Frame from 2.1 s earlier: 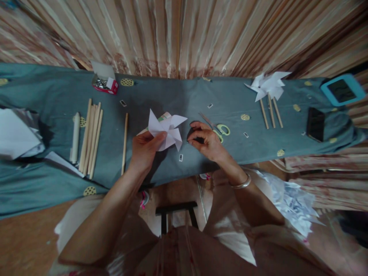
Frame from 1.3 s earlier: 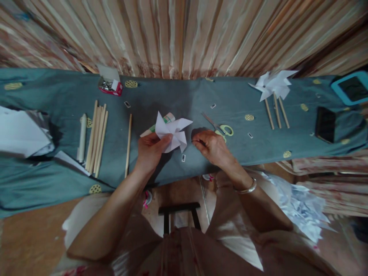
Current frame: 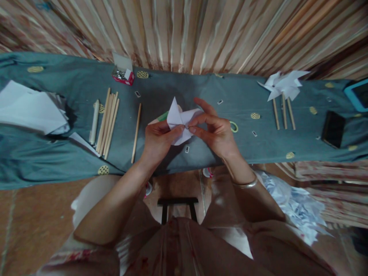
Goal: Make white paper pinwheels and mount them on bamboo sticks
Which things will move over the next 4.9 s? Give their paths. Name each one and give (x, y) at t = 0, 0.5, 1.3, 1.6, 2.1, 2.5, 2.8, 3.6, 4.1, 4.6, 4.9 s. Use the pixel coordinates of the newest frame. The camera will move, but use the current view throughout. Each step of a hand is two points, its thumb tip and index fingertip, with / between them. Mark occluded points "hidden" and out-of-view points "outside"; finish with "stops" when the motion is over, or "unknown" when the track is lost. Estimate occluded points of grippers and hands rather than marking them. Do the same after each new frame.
small metal thumbtack: (187, 126) (187, 127) (187, 127) (186, 128) (187, 130) (188, 131) (188, 131) (188, 129) (186, 130) (205, 121) (202, 130)
left hand: (189, 124)/(184, 123) (186, 126)/(183, 124) (187, 127)/(184, 124) (187, 127)/(184, 124) (188, 130)/(184, 126) (189, 131)/(186, 128) (190, 131)/(186, 127) (191, 129)/(186, 126) (190, 129)/(185, 127) (183, 122)/(178, 122) (183, 121)/(179, 121)
right hand: (188, 129)/(186, 127) (187, 128)/(183, 126) (188, 128)/(185, 128) (188, 129)/(185, 129) (187, 132)/(189, 131) (188, 133)/(191, 133) (188, 132)/(190, 132) (186, 130)/(189, 131) (186, 132)/(189, 132) (204, 124)/(205, 124) (202, 131)/(201, 131)

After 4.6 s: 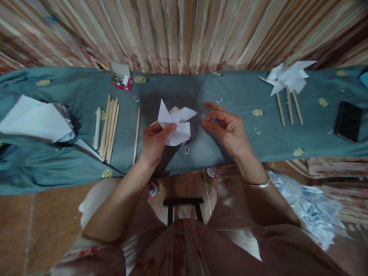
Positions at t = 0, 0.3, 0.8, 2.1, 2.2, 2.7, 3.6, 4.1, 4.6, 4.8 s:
white paper pinwheel: (177, 124) (178, 124) (183, 127) (187, 130) (186, 129) (181, 123) (182, 125) stops
small metal thumbtack: (202, 122) (201, 131) (193, 124) (192, 130) (192, 129) (190, 136) (186, 129) stops
left hand: (180, 124)/(176, 124) (180, 124)/(176, 124) (186, 126)/(182, 127) (191, 129)/(185, 130) (189, 128)/(184, 129) (184, 122)/(180, 124) (187, 127)/(184, 125) (187, 128)/(184, 129) stops
right hand: (201, 125)/(203, 125) (202, 132)/(200, 132) (193, 132)/(194, 127) (193, 132)/(194, 132) (194, 131)/(195, 130) (192, 140)/(190, 136) (186, 132)/(189, 133) stops

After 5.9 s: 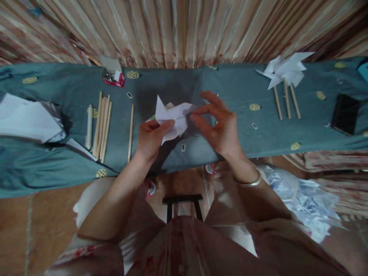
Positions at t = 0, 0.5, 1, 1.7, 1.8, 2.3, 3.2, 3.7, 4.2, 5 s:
white paper pinwheel: (174, 120) (166, 113) (172, 118) (177, 124) (177, 123) (178, 120) (177, 121) (171, 115) (174, 116) (186, 128)
small metal thumbtack: (197, 137) (197, 137) (195, 137) (195, 139) (197, 136) hidden hidden (195, 142) (193, 144) (188, 132)
left hand: (175, 121)/(171, 122) (168, 113)/(164, 117) (175, 120)/(170, 122) (178, 125)/(175, 125) (178, 123)/(174, 125) (180, 120)/(176, 123) (179, 121)/(176, 123) (174, 115)/(170, 117) (176, 118)/(173, 119) (190, 131)/(187, 130)
right hand: (194, 116)/(194, 117) (200, 133)/(199, 135) (197, 137)/(196, 139) (198, 140)/(195, 140) (196, 138)/(193, 138) (180, 130)/(181, 130) (178, 134)/(181, 134) (195, 142)/(193, 141) (193, 144)/(192, 147) (190, 136)/(189, 135)

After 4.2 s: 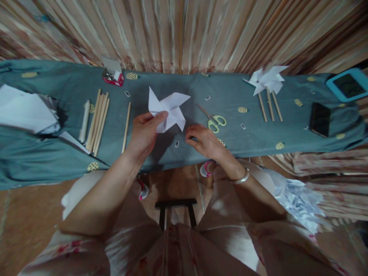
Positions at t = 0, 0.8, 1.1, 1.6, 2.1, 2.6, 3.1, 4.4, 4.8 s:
white paper pinwheel: (168, 111) (179, 122) (178, 122) (178, 122) (179, 124) (179, 124) (177, 124) (171, 117) (170, 116)
small metal thumbtack: (187, 141) (181, 126) (181, 125) (181, 126) (182, 127) (182, 126) (180, 126) hidden hidden
left hand: (170, 112)/(167, 114) (182, 123)/(180, 124) (182, 123)/(180, 123) (182, 125)/(180, 124) (183, 126)/(180, 124) (185, 126)/(180, 124) (182, 125)/(179, 123) (174, 115)/(171, 121) (172, 116)/(169, 121)
right hand: (186, 141)/(185, 144) (182, 129)/(182, 128) (182, 129)/(181, 128) (182, 129)/(183, 129) (182, 128)/(183, 131) (180, 128)/(182, 130) (179, 126)/(183, 119) (169, 116)/(171, 113) (168, 115)/(170, 113)

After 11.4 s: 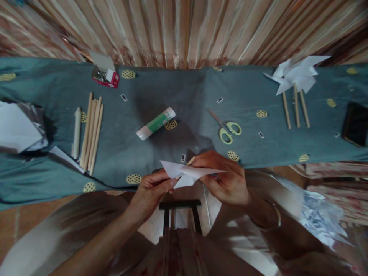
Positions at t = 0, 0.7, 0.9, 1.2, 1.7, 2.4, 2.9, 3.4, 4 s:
white paper pinwheel: (187, 172) (188, 170) (189, 164) (188, 158) (173, 172) (175, 176) stops
bamboo stick: (175, 182) (176, 181) (174, 181) (170, 189) (162, 212) (169, 217) (173, 217) (178, 215) (182, 216)
left hand: (181, 181)/(178, 181) (181, 181)/(178, 178) (181, 180)/(178, 174) (181, 182)/(179, 173) (174, 198)/(169, 188) (180, 198)/(176, 197) (182, 198)/(179, 197) (186, 199)/(182, 196) (188, 199)/(189, 196)
right hand: (200, 172)/(188, 169) (197, 168)/(192, 165) (192, 163)/(190, 161) (189, 159)/(187, 153) (172, 171)/(176, 168) (180, 172)/(184, 172) (180, 171)/(183, 172) (181, 172)/(185, 175) (181, 172)/(185, 176)

